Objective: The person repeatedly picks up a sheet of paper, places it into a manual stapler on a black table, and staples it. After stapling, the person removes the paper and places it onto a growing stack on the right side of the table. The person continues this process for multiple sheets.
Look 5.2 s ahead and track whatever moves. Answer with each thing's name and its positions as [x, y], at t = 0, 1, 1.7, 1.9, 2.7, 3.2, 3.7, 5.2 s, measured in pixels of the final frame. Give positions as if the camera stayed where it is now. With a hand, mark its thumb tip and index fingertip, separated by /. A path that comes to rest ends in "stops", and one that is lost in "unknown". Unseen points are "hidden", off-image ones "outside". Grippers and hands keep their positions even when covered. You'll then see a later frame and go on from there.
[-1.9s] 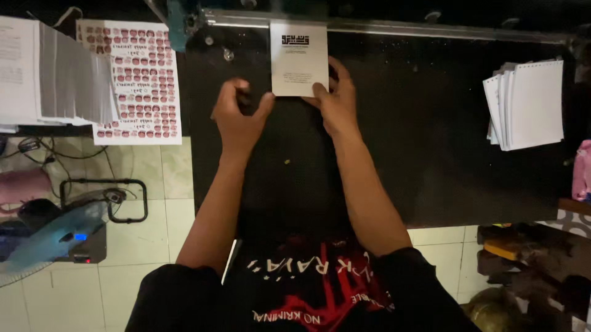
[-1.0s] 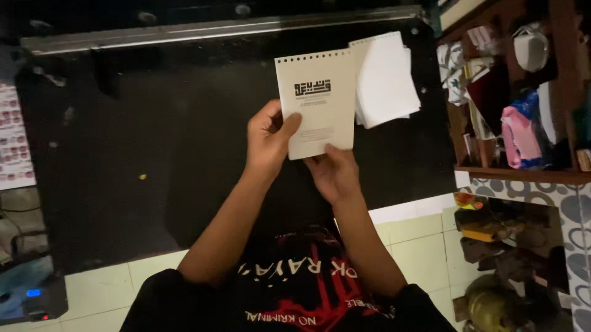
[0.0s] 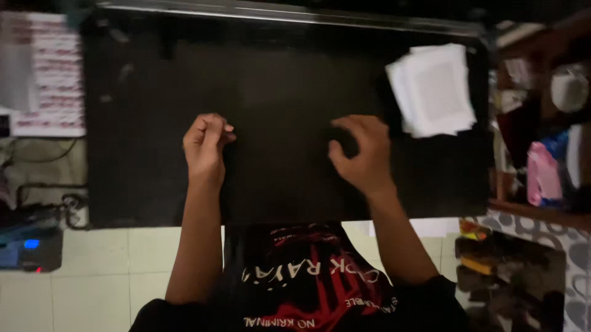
bundle of printed text pages: hidden outside outside outside outside [168, 111] [188, 122] [193, 74]
left hand: [217, 118]/[223, 125] outside outside outside outside [166, 127]/[155, 113] [197, 129]/[189, 122] [209, 117]/[206, 106]
right hand: [334, 138]/[335, 122] outside outside outside [9, 70]/[5, 21] [212, 136]/[214, 114] [213, 130]/[209, 117] [226, 115]/[243, 88]

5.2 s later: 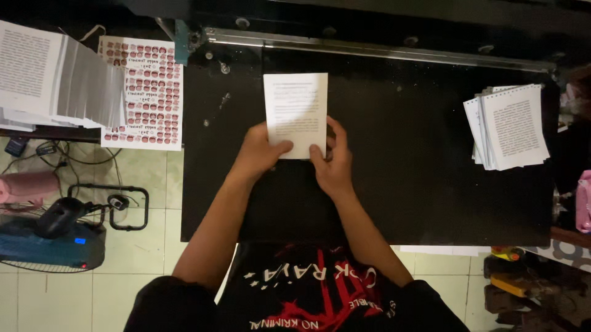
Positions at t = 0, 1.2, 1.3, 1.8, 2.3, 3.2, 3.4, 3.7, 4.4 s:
bundle of printed text pages: [296, 115] [292, 76] [294, 76] [293, 75] [294, 72] [442, 135] [582, 123] [508, 121] [521, 125]
left hand: [294, 148]/[290, 137] [269, 99]/[254, 64] [273, 101]/[256, 65] [271, 103]/[254, 62] [277, 107]/[246, 66] [456, 142]/[452, 127] [454, 143]/[449, 135] [418, 131]/[412, 127] [93, 99]/[97, 97]
right hand: [314, 147]/[329, 122] [301, 94]/[317, 72] [300, 93]/[316, 71] [301, 94]/[316, 72] [302, 94]/[318, 71] [477, 175]/[475, 159] [587, 180]/outside [527, 168]/[528, 154] [172, 140]/[161, 129]

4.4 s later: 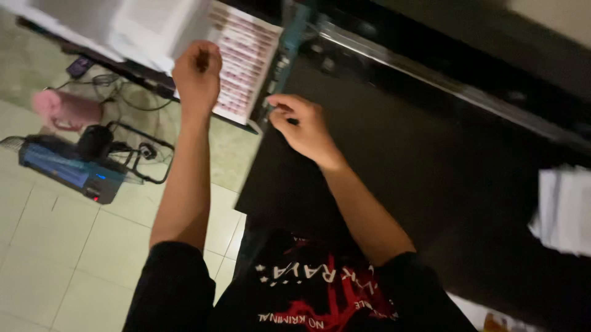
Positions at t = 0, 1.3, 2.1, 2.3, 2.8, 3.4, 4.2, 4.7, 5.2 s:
bundle of printed text pages: [155, 17] [203, 13] [418, 179] [416, 175] [408, 139] [394, 100] [393, 83] [396, 78] [395, 86]
left hand: [213, 54]/[217, 53] [165, 35]/[169, 25] [404, 170]/[404, 170] [400, 169]/[400, 168] [385, 153]/[386, 142] [375, 130]/[359, 98] [371, 123]/[366, 86] [378, 119]/[366, 81] [376, 118]/[359, 81]
right hand: [273, 113]/[267, 101] [234, 64]/[274, 26] [410, 181]/[414, 177] [411, 181]/[414, 177] [411, 177]/[437, 158] [388, 134]/[406, 118] [393, 113]/[413, 98] stops

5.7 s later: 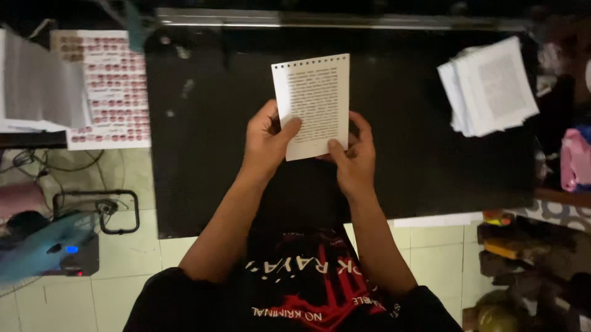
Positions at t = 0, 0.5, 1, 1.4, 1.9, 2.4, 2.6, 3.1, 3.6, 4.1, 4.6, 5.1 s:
bundle of printed text pages: [313, 107] [510, 115] [510, 94] [495, 101] stops
bundle of pages with black logo cover: outside outside outside outside outside [29, 94] [37, 88] [33, 83] [198, 54] [288, 105] [273, 98] [265, 76]
left hand: [302, 117]/[301, 106] [435, 141]/[429, 131] [369, 139]/[363, 135] [247, 136]/[248, 137] outside outside outside outside [96, 86]/[79, 51] [241, 108]/[242, 95] [254, 113]/[252, 110] [252, 96]/[244, 86]
right hand: [334, 140]/[352, 112] [518, 158]/[526, 151] [496, 153]/[500, 126] [338, 157]/[329, 148] [38, 183]/[17, 145] outside outside outside [152, 81]/[147, 65] [286, 122]/[290, 96] [284, 116]/[290, 103] [285, 106]/[295, 81]

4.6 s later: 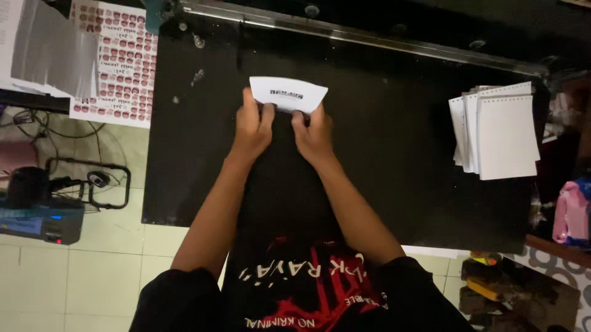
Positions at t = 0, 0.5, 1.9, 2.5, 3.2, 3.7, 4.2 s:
bundle of pages with black logo cover: [287, 95] [282, 73] [254, 45] [254, 46] [296, 83] [555, 131] [573, 141]
left hand: [267, 105]/[266, 101] [268, 88]/[261, 76] [252, 85]/[225, 28] [254, 83]/[224, 27] [282, 86]/[264, 64] [457, 120]/[449, 109] [414, 96]/[419, 102]
right hand: [296, 113]/[304, 101] [299, 103]/[312, 80] [275, 73]/[292, 49] [276, 73]/[291, 50] [316, 112]/[335, 85] [511, 165]/[525, 159] [529, 171]/[525, 145]

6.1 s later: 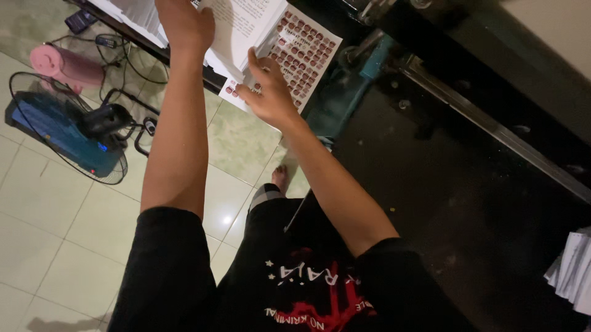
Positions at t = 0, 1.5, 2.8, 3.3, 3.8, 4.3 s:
bundle of printed text pages: [242, 23] [483, 222] [471, 172] [467, 141] [463, 136] [462, 133]
left hand: [196, 11]/outside [486, 229]/[484, 223] [461, 188]/[457, 174] [445, 172]/[453, 157] [440, 155]/[445, 151] [434, 152]/[442, 148]
right hand: [237, 86]/[249, 48] [464, 227]/[471, 221] [464, 202]/[486, 186] [455, 165]/[473, 150] [456, 159]/[476, 144] [457, 158]/[476, 143]

